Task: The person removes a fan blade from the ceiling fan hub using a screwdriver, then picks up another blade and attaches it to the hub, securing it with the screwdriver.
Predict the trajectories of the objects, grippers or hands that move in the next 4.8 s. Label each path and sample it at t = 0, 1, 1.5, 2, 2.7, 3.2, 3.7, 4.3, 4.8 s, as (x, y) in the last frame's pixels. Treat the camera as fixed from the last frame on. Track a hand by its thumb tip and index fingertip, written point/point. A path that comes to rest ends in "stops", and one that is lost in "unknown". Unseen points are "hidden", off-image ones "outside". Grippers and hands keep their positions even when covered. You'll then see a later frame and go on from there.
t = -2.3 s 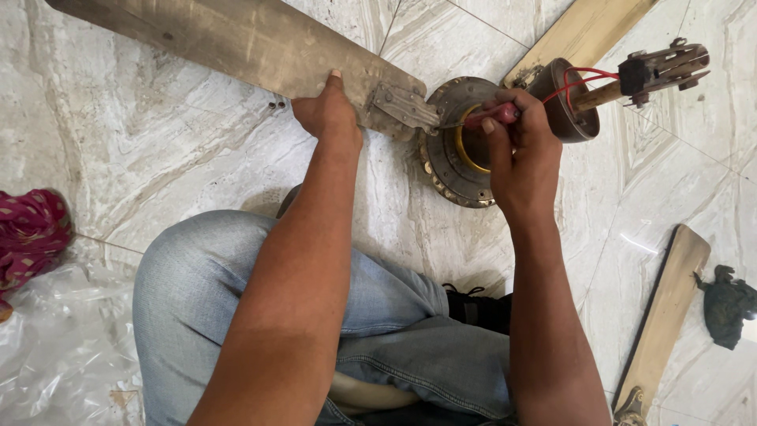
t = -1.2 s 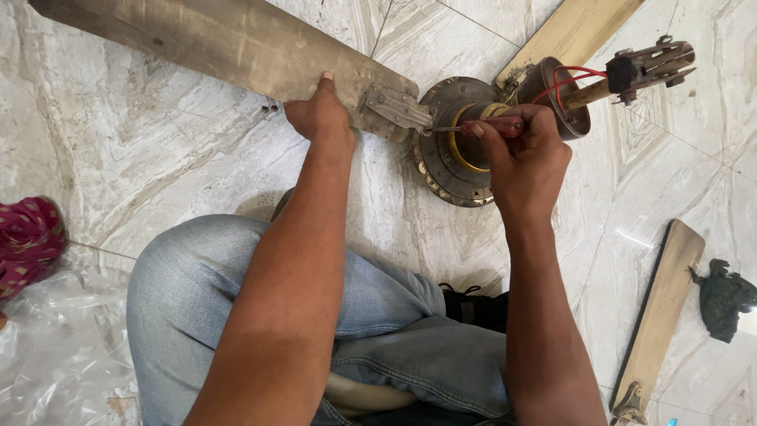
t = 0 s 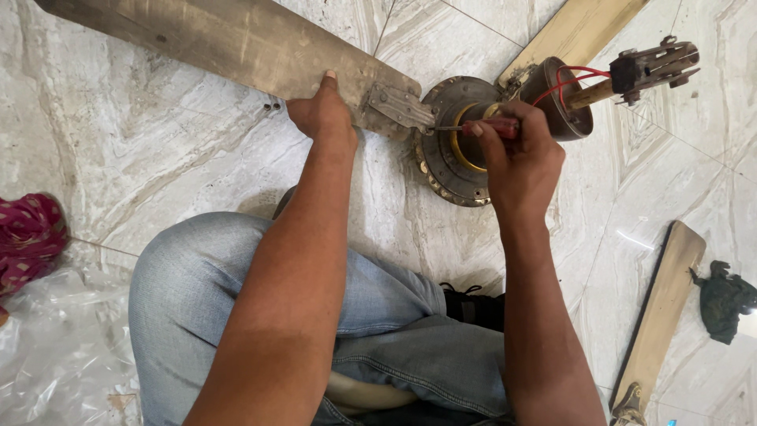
red-handled screwdriver: (475, 128) (478, 112) (485, 109) (484, 109) (482, 111) (482, 110) (479, 108) (469, 93) (468, 93)
right hand: (479, 123)/(501, 106) (485, 104)/(506, 88) (493, 114)/(509, 101) (494, 111)/(511, 103) (494, 110)/(515, 99) (495, 107)/(512, 100) (474, 101)/(506, 71) (481, 91)/(489, 69) (471, 91)/(484, 62)

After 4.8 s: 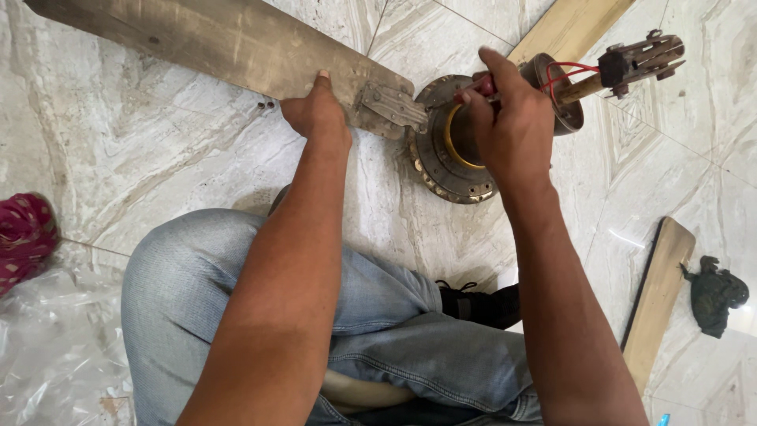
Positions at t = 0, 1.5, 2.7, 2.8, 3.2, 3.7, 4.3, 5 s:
right hand: (469, 89)/(482, 60) (472, 74)/(505, 30) (460, 79)/(489, 33) (463, 84)/(495, 45) (460, 86)/(474, 37) (457, 82)/(475, 29) (452, 87)/(474, 28) (467, 90)/(482, 37)

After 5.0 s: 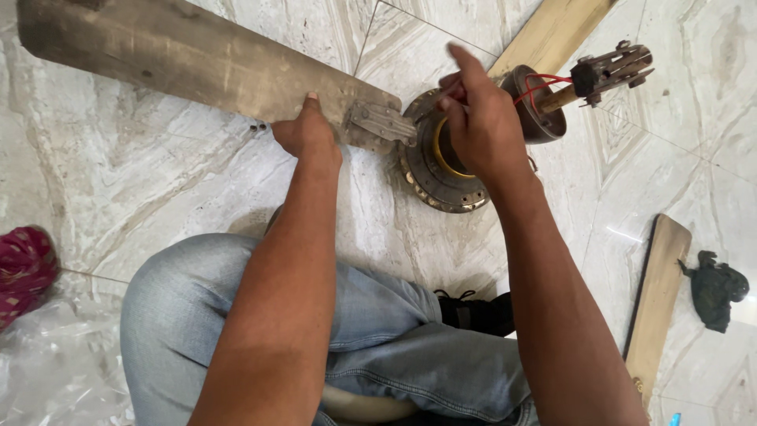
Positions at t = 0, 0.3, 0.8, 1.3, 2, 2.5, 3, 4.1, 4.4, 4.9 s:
right hand: (448, 99)/(458, 48) (436, 91)/(455, 44) (453, 85)/(458, 64) (453, 93)/(461, 47) (453, 75)/(460, 55) (450, 84)/(457, 57) (454, 76)/(465, 53) (457, 78)/(471, 58) (457, 86)/(469, 60) (459, 76)/(472, 51)

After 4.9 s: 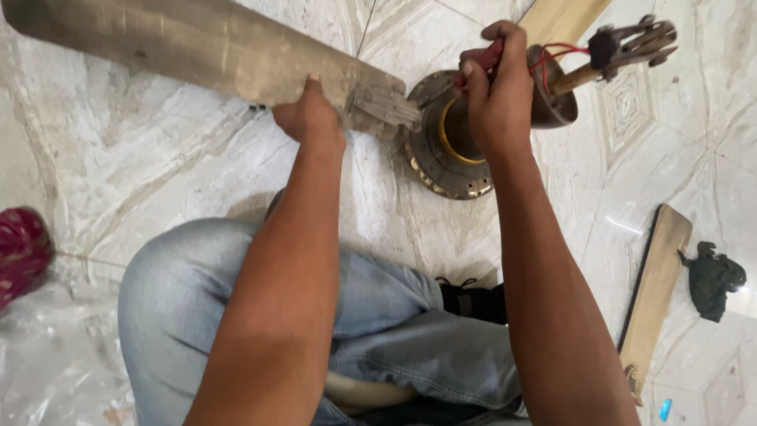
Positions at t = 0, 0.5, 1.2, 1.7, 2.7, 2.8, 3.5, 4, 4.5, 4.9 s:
red-handled screwdriver: (466, 73) (465, 67) (573, 192) (592, 221) (573, 219) (573, 219) (575, 216) (574, 211) (568, 210) (562, 209)
ceiling fan hub with downrod: (461, 133) (461, 133) (465, 138) (484, 147) (500, 145) stops
dusty grey-brown fan blade: (207, 45) (203, 44) (206, 39) (227, 29) outside outside outside outside outside outside
left hand: (314, 75)/(295, 80) (313, 79)/(297, 87) (309, 85)/(305, 95) (316, 79)/(325, 78) (342, 64)/(352, 81) (339, 64)/(351, 84) (347, 72)/(354, 87) (349, 73)/(353, 86) (354, 68)/(353, 84) (353, 67)/(359, 77)
right hand: (470, 60)/(486, 32) (467, 57)/(484, 32) (575, 204)/(607, 197) (591, 215)/(608, 210) (569, 219)/(584, 210) (569, 218)/(583, 211) (573, 218)/(582, 212) (573, 209)/(583, 206) (569, 211)/(577, 205) (565, 213)/(573, 206)

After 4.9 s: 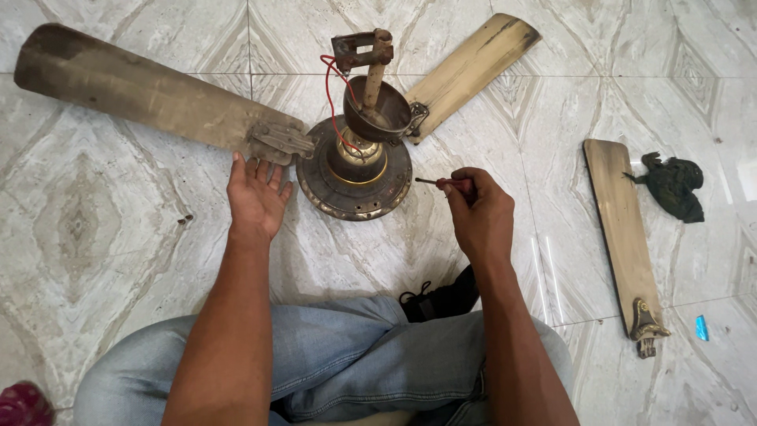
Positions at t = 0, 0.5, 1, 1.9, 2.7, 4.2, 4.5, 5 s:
red-handled screwdriver: (446, 183) (449, 181) (450, 181) (450, 183) (470, 188) (441, 198) (423, 207) (618, 244)
ceiling fan hub with downrod: (356, 159) (355, 158) (353, 157) (353, 157) (345, 153) (343, 151) (346, 147) (343, 143)
dusty grey-brown fan blade: (159, 97) (171, 87) (171, 80) (342, 28) stops
left hand: (234, 154)/(257, 155) (247, 150)/(262, 151) (253, 149)/(265, 156) (314, 189)/(311, 188) (309, 178)/(307, 183) (295, 178)/(303, 184) (286, 170)/(303, 181) (296, 170)/(305, 182)
right hand: (448, 186)/(454, 176) (448, 186)/(455, 175) (452, 186)/(459, 174) (457, 184)/(461, 176) (466, 189)/(477, 182) (452, 189)/(458, 176) (431, 198)/(433, 190) (630, 273)/(645, 271)

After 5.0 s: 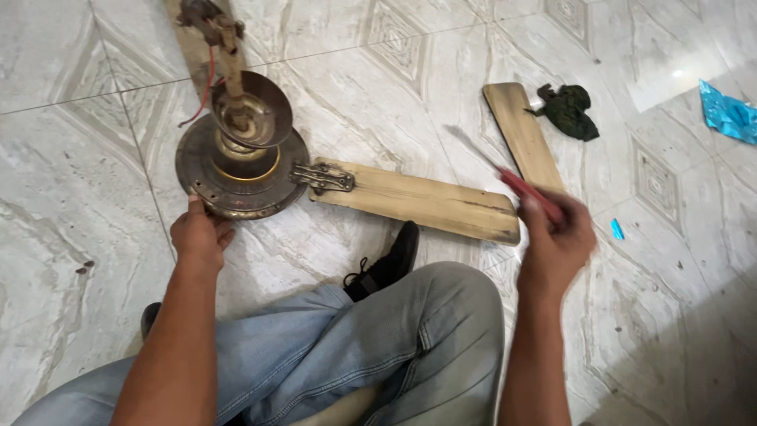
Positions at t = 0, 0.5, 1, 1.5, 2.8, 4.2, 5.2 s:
red-handled screwdriver: (511, 179) (544, 326) (542, 304) (542, 304) hidden hidden hidden
ceiling fan hub with downrod: (244, 154) (250, 157) (246, 159) (237, 163) (166, 144) stops
tan fan blade with brass bracket: (525, 148) (525, 148) (552, 151) (540, 163) outside outside outside
left hand: (199, 197)/(215, 205) (228, 205)/(229, 210) (211, 208)/(214, 217) (196, 218)/(197, 226) outside/(38, 119) outside/(17, 138) outside
right hand: (529, 202)/(543, 197) (537, 342)/(547, 345) (560, 254)/(607, 233) (556, 253)/(582, 230) (213, 270)/(214, 130) (252, 191)/(241, 168) (242, 211)/(232, 200)

